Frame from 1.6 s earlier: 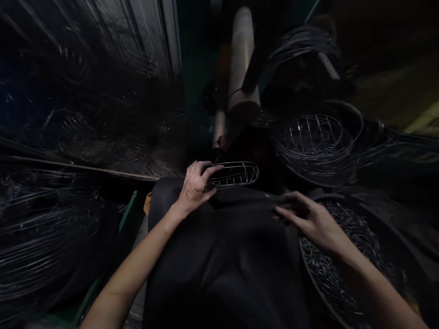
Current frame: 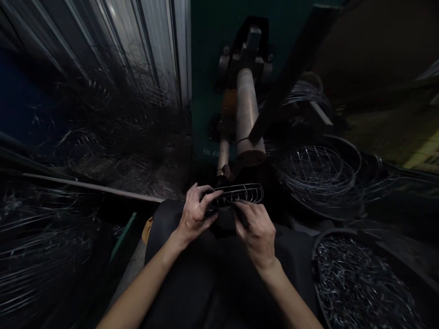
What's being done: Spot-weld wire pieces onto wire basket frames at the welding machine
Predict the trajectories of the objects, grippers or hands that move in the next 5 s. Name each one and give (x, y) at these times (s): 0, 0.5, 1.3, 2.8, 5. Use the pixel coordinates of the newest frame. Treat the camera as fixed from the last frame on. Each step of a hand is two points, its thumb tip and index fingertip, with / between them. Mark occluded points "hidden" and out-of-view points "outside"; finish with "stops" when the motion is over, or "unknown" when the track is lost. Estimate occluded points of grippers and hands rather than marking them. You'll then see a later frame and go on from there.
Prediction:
left hand: (215, 208)/(220, 191) (212, 206)/(219, 190) (213, 206)/(217, 189) (216, 207)/(219, 190) (210, 207)/(206, 187)
right hand: (237, 211)/(233, 203) (235, 202)/(232, 198) (234, 203)/(231, 199) (235, 200)/(236, 199) unknown

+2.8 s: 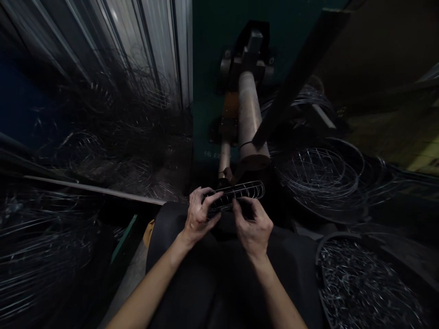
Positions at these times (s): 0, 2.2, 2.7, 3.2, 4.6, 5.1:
round wire basket frame: (233, 196) (232, 201) (245, 243) (229, 213) (229, 207) (229, 205)
left hand: (218, 210)/(220, 193) (211, 209)/(208, 189) (217, 224)/(211, 203) (215, 217)/(216, 195) (226, 215)/(232, 197) (227, 213)/(234, 196)

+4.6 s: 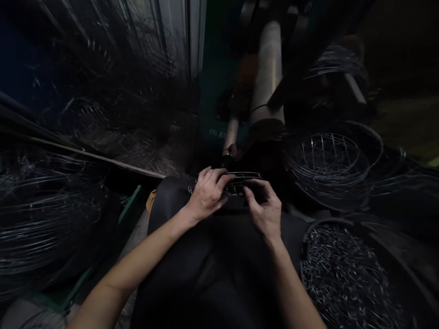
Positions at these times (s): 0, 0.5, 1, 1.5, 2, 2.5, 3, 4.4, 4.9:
round wire basket frame: (228, 185) (229, 183) (230, 179) (229, 175) (231, 173) (231, 170) (232, 169) (202, 218) (179, 231)
left hand: (225, 193)/(233, 176) (226, 190)/(234, 175) (225, 188)/(232, 173) (218, 185)/(226, 169) (218, 185)/(225, 168) (219, 180)/(226, 163) (219, 178)/(224, 162) (164, 219)/(173, 221) (141, 246)/(140, 236)
right hand: (245, 187)/(245, 182) (247, 188)/(249, 184) (241, 190)/(246, 183) (237, 183)/(237, 178) (236, 184)/(235, 179) (237, 177)/(235, 173) (234, 181)/(235, 168) (274, 219)/(267, 215) (203, 204)/(200, 204)

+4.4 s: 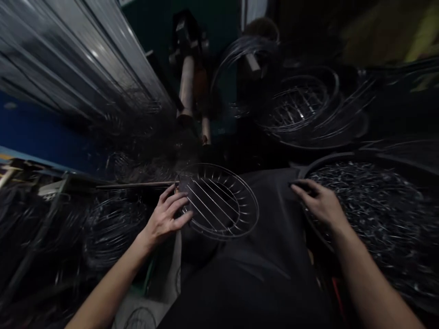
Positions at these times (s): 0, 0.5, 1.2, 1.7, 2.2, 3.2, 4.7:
round wire basket frame: (215, 202) (209, 223) (202, 179) (206, 162) (203, 129) (208, 185) (207, 178)
left hand: (186, 211)/(192, 210) (176, 234)/(172, 224) (170, 173)/(182, 169) (172, 162)/(184, 158) (164, 142)/(180, 134) (181, 168)/(194, 157) (182, 168)/(192, 157)
right hand: (280, 182)/(277, 182) (220, 195)/(219, 196) (230, 163)/(227, 166) (234, 152)/(238, 159) (231, 129)/(239, 135) (224, 148)/(229, 146) (225, 142)/(228, 140)

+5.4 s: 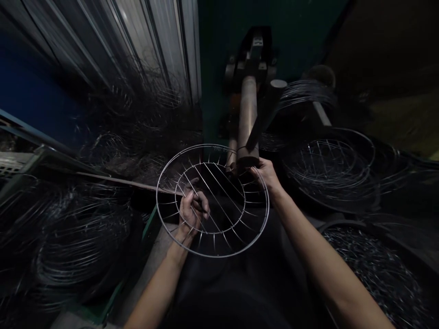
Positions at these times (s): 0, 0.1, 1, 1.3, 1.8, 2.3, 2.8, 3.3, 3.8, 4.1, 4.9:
round wire basket frame: (212, 199) (212, 199) (210, 198) (211, 199) (210, 196) (205, 194) (211, 197) (207, 199) (210, 208) (210, 203) (218, 208)
left hand: (194, 190)/(196, 175) (193, 190)/(196, 176) (197, 191)/(196, 194) (201, 194)/(200, 201) (203, 197)/(202, 203) (197, 203)/(200, 205) (214, 203)/(209, 208) (203, 199)/(204, 187) (209, 187)/(207, 189) (205, 186)/(204, 186) (211, 191)/(208, 191)
right hand: (241, 165)/(241, 164) (240, 164)/(241, 164) (242, 172)/(242, 170) (252, 184)/(249, 178) (248, 178)/(248, 174) (247, 176)/(246, 170) (245, 172)/(247, 169) (255, 186)/(255, 180) (250, 183)/(252, 182) (244, 172)/(247, 171) (249, 176)/(249, 173)

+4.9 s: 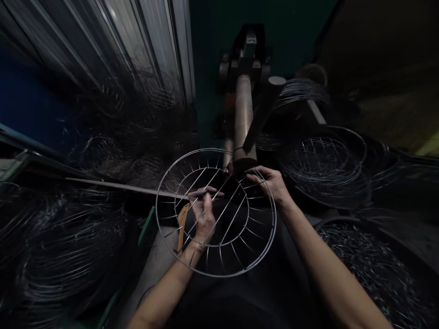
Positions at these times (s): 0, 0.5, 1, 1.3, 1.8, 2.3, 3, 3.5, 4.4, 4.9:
round wire basket frame: (215, 209) (212, 206) (206, 207) (205, 204) (211, 206) (209, 207) (208, 205) (209, 204) (210, 206) (210, 208)
left hand: (208, 193)/(205, 193) (205, 192)/(202, 191) (206, 200)/(196, 192) (197, 186)/(211, 183) (203, 188)/(206, 180) (203, 190)/(205, 192) (200, 191)/(204, 191) (203, 189)/(209, 191) (203, 189)/(207, 196) (201, 194)/(207, 197)
right hand: (246, 176)/(246, 173) (242, 171)/(240, 168) (246, 176)/(244, 172) (253, 193)/(253, 186) (241, 173)/(240, 170) (257, 180)/(252, 174) (243, 175)/(241, 172) (247, 180)/(247, 177) (249, 181)/(248, 176) (245, 182)/(245, 179)

